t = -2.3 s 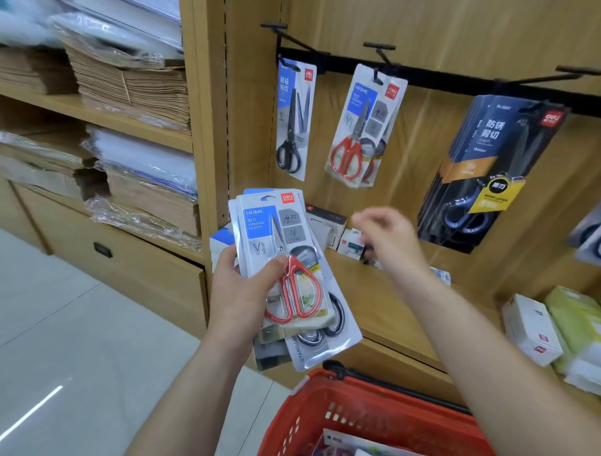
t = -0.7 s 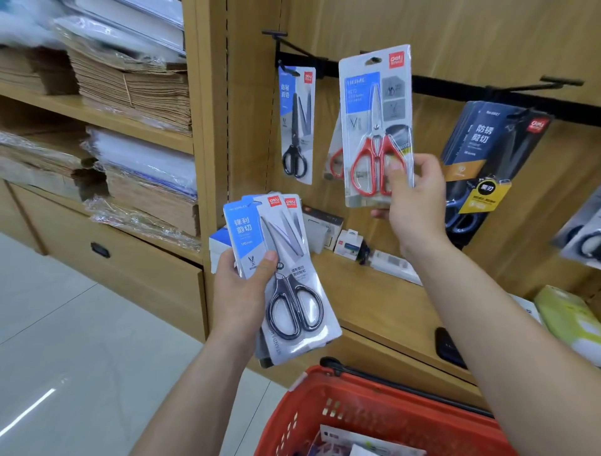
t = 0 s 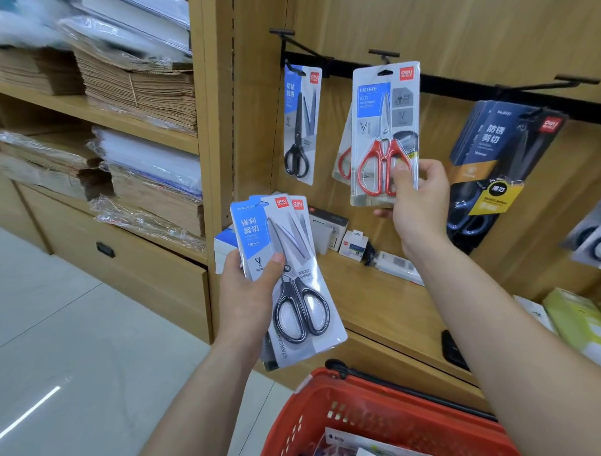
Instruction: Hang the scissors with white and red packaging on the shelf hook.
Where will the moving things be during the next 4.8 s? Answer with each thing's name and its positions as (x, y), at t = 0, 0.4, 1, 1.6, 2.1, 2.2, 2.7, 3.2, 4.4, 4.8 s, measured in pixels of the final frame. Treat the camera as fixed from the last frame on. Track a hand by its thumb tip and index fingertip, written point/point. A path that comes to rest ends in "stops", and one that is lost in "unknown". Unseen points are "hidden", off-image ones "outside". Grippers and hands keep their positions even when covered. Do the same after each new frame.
small red-handled scissors pack: (385, 134) (377, 140) (372, 130) stops
black-handled scissors pack, blue-white card: (289, 278) (289, 281) (294, 286) (336, 257) (363, 252) (370, 254) (580, 271) outside outside outside
black-handled scissors pack, blue-white card: (302, 221) (304, 223) (317, 230) (292, 284) (300, 282) (310, 286) (445, 337) (554, 334) (584, 354) (584, 341)
large red-handled scissors pack: hidden hidden hidden (250, 235) (260, 229) (276, 230) (424, 267) (546, 262) (553, 277) (529, 331)
left hand: (281, 254)/(271, 250) (282, 256)/(272, 251) (291, 261)/(279, 255) (284, 266)/(276, 256) (286, 263)/(281, 252) (298, 266)/(297, 255) (442, 310)/(442, 294) (564, 309)/(555, 290) (584, 331)/(565, 304) (529, 312)/(537, 295)
right hand: (403, 161)/(403, 166) (386, 169)/(392, 179) (315, 301)/(315, 282) (353, 278)/(350, 279) (385, 282)/(384, 278) (398, 286)/(396, 280) outside outside outside (600, 386)/outside

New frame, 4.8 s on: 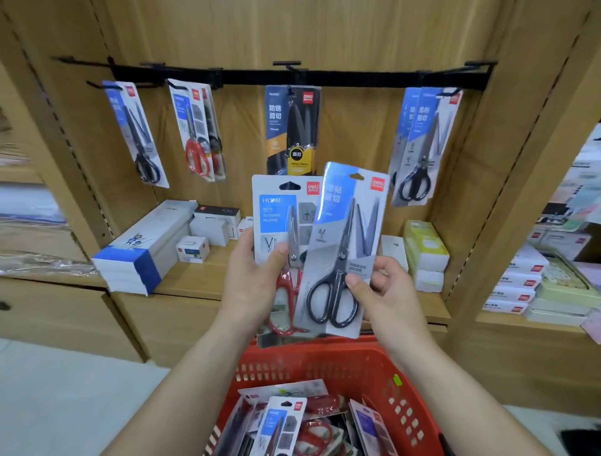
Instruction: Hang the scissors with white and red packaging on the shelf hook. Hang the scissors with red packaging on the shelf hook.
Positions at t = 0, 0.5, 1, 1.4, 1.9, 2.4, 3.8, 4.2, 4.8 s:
black-handled scissors pack, blue-white card: (341, 250) (192, 205) (124, 145) (128, 141) (124, 134) stops
large red-handled scissors pack: (286, 254) (104, 266) (57, 266) (61, 264) (81, 265) (152, 257) outside outside outside
left hand: (285, 240)/(285, 227) (89, 247)/(87, 240) (26, 247)/(22, 244) (24, 243)/(24, 240) (50, 245)/(47, 242) (128, 248)/(128, 236) outside outside (376, 13)/outside
right hand: (348, 277)/(354, 266) (202, 221)/(203, 205) (128, 156)/(135, 138) (129, 151)/(137, 137) (141, 184)/(157, 183) (151, 274)/(158, 247) outside outside outside

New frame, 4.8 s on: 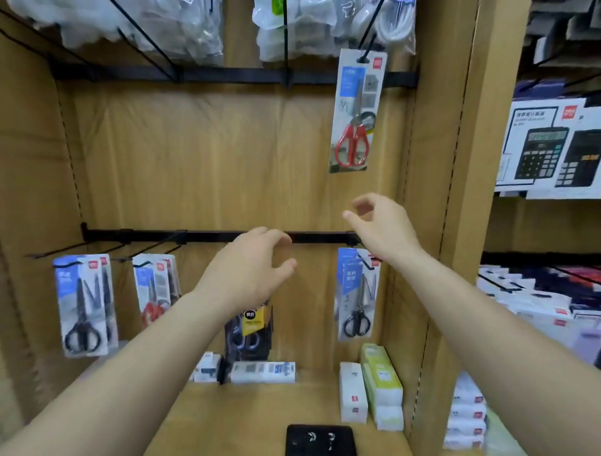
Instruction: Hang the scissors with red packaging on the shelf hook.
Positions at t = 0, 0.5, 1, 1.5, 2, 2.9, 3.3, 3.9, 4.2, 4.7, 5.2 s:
left hand: (297, 255)/(290, 235) outside outside outside outside outside outside outside outside outside outside
right hand: (345, 210)/(351, 203) outside outside outside outside outside outside outside outside outside outside

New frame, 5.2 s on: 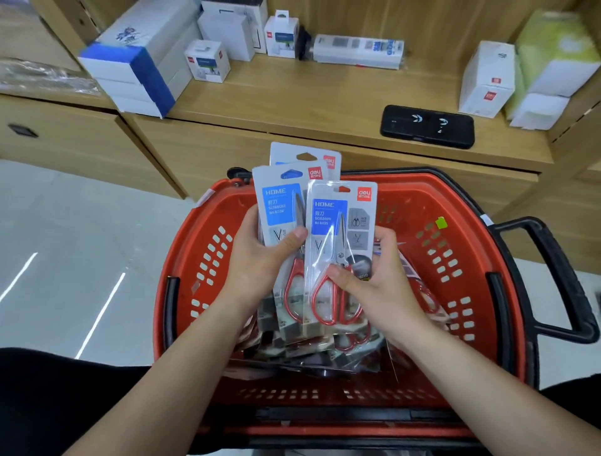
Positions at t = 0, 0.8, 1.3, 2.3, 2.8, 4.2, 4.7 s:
large red-handled scissors pack: (284, 240) (252, 160) (62, 43) (70, 46) (84, 53) outside outside
small red-handled scissors pack: (339, 256) (386, 164) outside outside outside stops
large red-handled scissors pack: (306, 158) (218, 21) outside outside outside (49, 25) (54, 24)
left hand: (304, 231)/(287, 209) (233, 112)/(223, 105) outside outside outside/(45, 2) (51, 3)/outside outside
right hand: (325, 270)/(352, 233) (370, 183)/(385, 120) outside outside (86, 55)/(92, 14) outside outside

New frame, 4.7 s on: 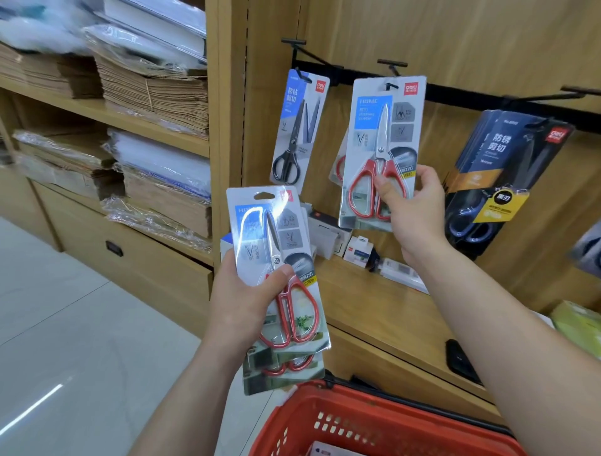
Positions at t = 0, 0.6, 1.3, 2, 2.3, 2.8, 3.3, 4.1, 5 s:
large red-handled scissors pack: (381, 155) (380, 148) outside outside outside outside stops
large red-handled scissors pack: (278, 273) (280, 273) (581, 283) hidden hidden hidden hidden hidden outside
large red-handled scissors pack: (284, 373) (285, 374) (502, 437) outside outside outside outside outside (473, 189)
left hand: (289, 263)/(271, 247) (292, 263)/(272, 245) (490, 252)/(464, 220) outside outside outside outside (591, 61)/outside (439, 134)/(440, 134)
right hand: (376, 172)/(395, 165) (375, 169)/(394, 161) outside unknown

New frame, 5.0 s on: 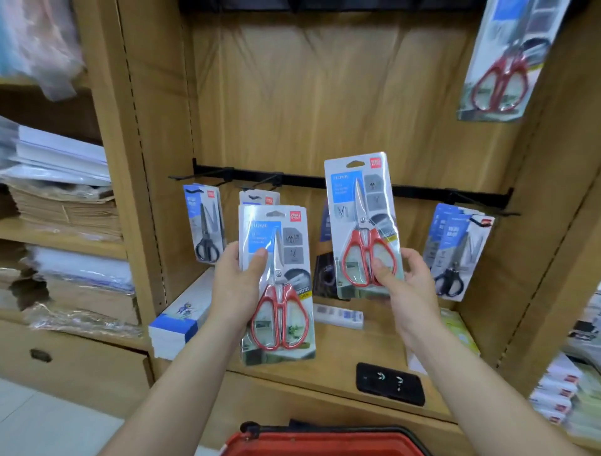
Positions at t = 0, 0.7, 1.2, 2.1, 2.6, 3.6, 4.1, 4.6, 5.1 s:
large red-handled scissors pack: (363, 226) (590, 15) (577, 15) outside outside hidden hidden hidden hidden
large red-handled scissors pack: (276, 282) (426, 138) (439, 132) (559, 80) (587, 1) outside stops
large red-handled scissors pack: hidden hidden hidden (423, 147) (425, 130) (505, 79) (561, 5) (559, 15) (537, 27)
left hand: (261, 246)/(263, 245) (402, 97)/(402, 100) (417, 92)/(412, 93) (402, 107)/(413, 106) (405, 89)/(416, 90) (454, 82)/(437, 73) (442, 106)/(418, 83) (435, 117)/(415, 96) (425, 126)/(408, 102)
right hand: (371, 258)/(381, 252) (557, 68)/(565, 69) (561, 44)/(560, 53) (536, 114)/(559, 94) (572, 14)/outside (516, 105)/(533, 86) (580, 8)/(580, 3) (583, 17)/(577, 13) (550, 33)/(556, 33)

